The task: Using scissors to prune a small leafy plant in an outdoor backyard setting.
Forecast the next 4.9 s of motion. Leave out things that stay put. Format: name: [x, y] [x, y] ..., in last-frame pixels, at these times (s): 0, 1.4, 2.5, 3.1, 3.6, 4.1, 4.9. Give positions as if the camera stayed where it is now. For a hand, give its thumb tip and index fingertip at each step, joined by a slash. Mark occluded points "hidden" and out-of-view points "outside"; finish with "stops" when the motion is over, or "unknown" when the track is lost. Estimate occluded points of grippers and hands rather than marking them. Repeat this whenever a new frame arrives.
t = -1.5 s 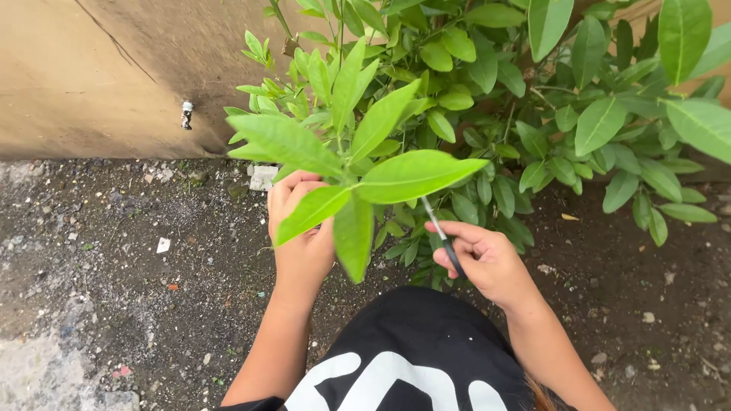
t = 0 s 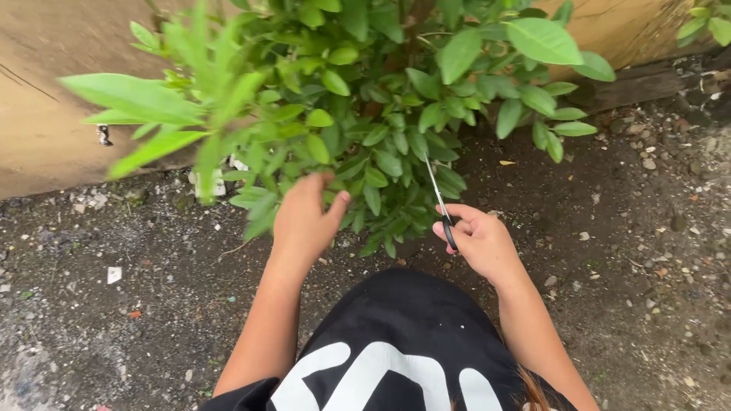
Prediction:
black-handled scissors: [442, 207] [556, 162] [522, 173] [519, 173] [515, 177] [498, 171] [485, 91]
left hand: [345, 194]/[328, 178] [452, 52]/[453, 34] [374, 163]/[366, 157] [407, 166]/[402, 159] [465, 171]/[458, 161] [432, 164]/[418, 156] outside
right hand: [436, 228]/[437, 211] [558, 194]/[548, 167] [526, 204]/[516, 178] [521, 205]/[511, 180] [519, 209]/[508, 185] [505, 202]/[493, 178] [492, 144]/[481, 93]

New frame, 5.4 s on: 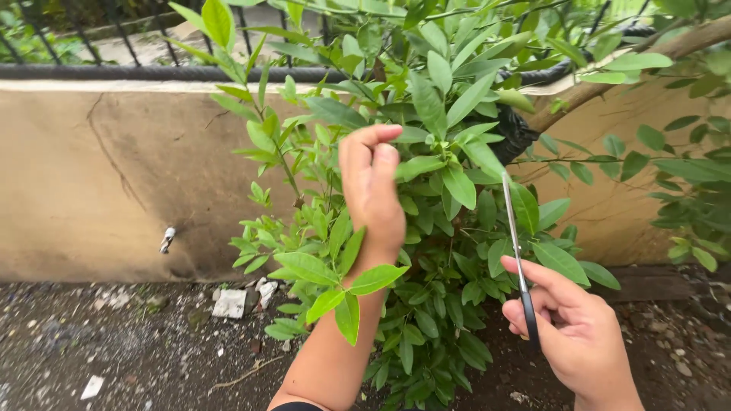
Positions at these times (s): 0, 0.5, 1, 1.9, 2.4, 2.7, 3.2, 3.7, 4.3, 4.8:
black-handled scissors: [519, 263] [496, 261] [543, 322] outside outside outside outside outside outside outside
left hand: [387, 148]/[391, 130] [400, 157]/[408, 133] [459, 205]/[424, 148] outside outside outside outside outside outside unknown
right hand: [514, 312]/[513, 260] [481, 303]/[490, 260] [524, 353]/[534, 319] outside outside outside outside outside outside outside

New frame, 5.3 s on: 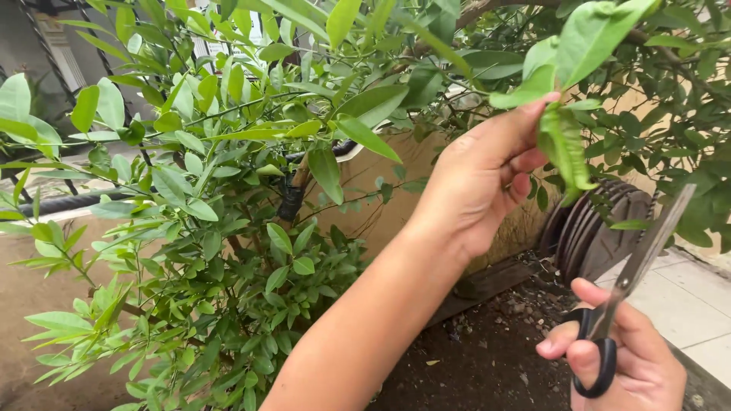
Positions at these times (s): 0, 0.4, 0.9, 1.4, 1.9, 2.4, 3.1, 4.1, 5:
black-handled scissors: [620, 295] [611, 286] [590, 282] [589, 281] [525, 243] [470, 221] [460, 221] [481, 234] [449, 257]
left hand: [534, 104]/[554, 105] [512, 169]/[513, 186] [477, 253]/[479, 253] [466, 260]/[472, 257] [460, 257]/[462, 256] [462, 255]/[462, 256] [461, 256]/[464, 258] [459, 262]/[460, 260] [461, 259]/[467, 258]
right hand: [578, 343]/[588, 293] [575, 342]/[582, 298] [565, 333]/[567, 286] [569, 328]/[570, 282] [529, 282]/[523, 243] [477, 263]/[478, 230] [472, 264]/[470, 242] [478, 268]/[483, 235] [463, 281]/[447, 256]

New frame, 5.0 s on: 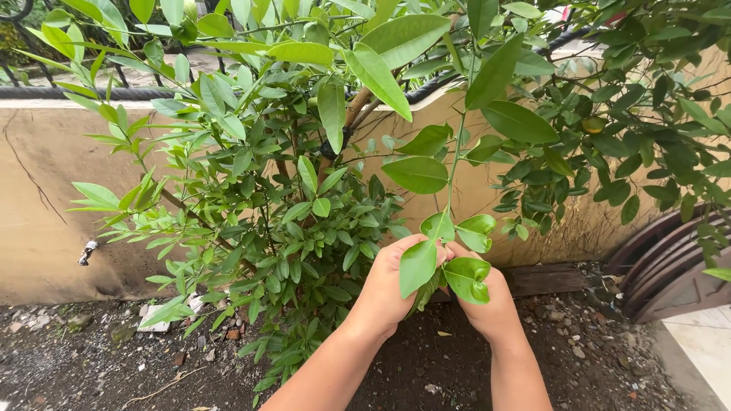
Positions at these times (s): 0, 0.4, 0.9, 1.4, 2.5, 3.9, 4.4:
black-handled scissors: [444, 245] [442, 241] [441, 241] [438, 241] [464, 256] [406, 264] [373, 269]
left hand: [442, 253]/[451, 254] [439, 254]/[446, 256] [439, 253]/[447, 254] [437, 254]/[444, 256] [449, 244]/[467, 239] [206, 407]/[207, 389] [250, 259]/[246, 251]
right hand: [449, 275]/[443, 243] [445, 270]/[444, 236] [447, 273]/[442, 260] [446, 278]/[444, 250] [465, 285]/[466, 262] [400, 296]/[403, 270] [369, 298]/[371, 275]

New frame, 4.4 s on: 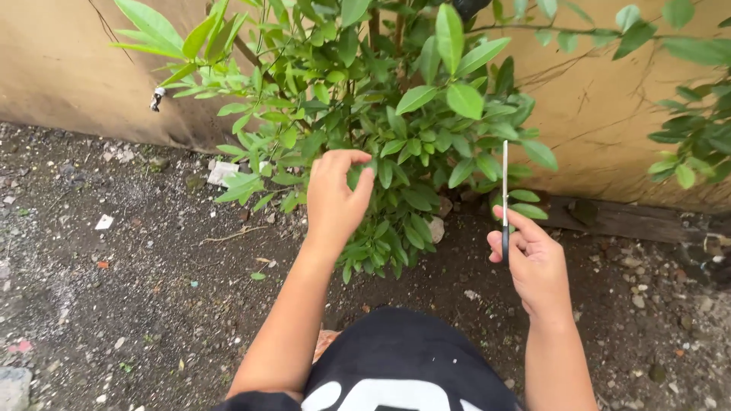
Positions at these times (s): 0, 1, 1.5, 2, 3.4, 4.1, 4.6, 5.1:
black-handled scissors: [505, 205] [463, 216] [463, 213] [462, 202] [439, 156] [445, 166] [438, 148] [450, 157]
left hand: [368, 169]/[363, 158] [421, 146]/[434, 135] [421, 143]/[421, 133] [404, 120]/[405, 109] [413, 86]/[408, 81] [402, 135]/[410, 126] [401, 136]/[409, 126] [409, 141]/[404, 110]
right hand: [494, 239]/[498, 211] [440, 240]/[456, 222] [443, 236]/[457, 218] [445, 228]/[457, 206] [430, 180]/[444, 160] [437, 199]/[454, 172] [444, 179]/[452, 164] [452, 191]/[461, 158]

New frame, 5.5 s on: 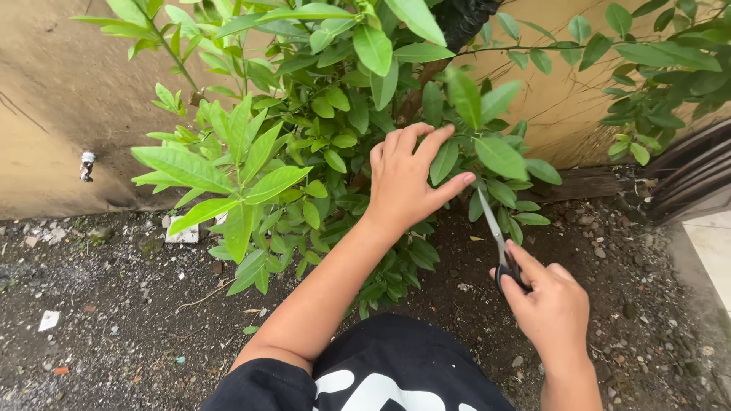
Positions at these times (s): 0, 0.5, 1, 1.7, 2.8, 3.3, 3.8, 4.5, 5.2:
black-handled scissors: [499, 241] [501, 246] [498, 199] [506, 192] [499, 210] [507, 222] [476, 266] [442, 369] [353, 387]
left hand: [469, 180]/[447, 130] [465, 175]/[456, 132] [466, 147]/[467, 136] [463, 149]/[465, 140] [456, 153]/[464, 145] [456, 159]/[466, 144] [435, 257]/[421, 256] [410, 395]/[405, 397] outside
right hand: [504, 277]/[514, 245] [506, 283]/[514, 247] [499, 235]/[512, 201] [508, 219]/[517, 190] [487, 241]/[510, 212] [494, 248]/[514, 220] [463, 293]/[480, 267] [428, 402]/[445, 370] outside/[351, 386]

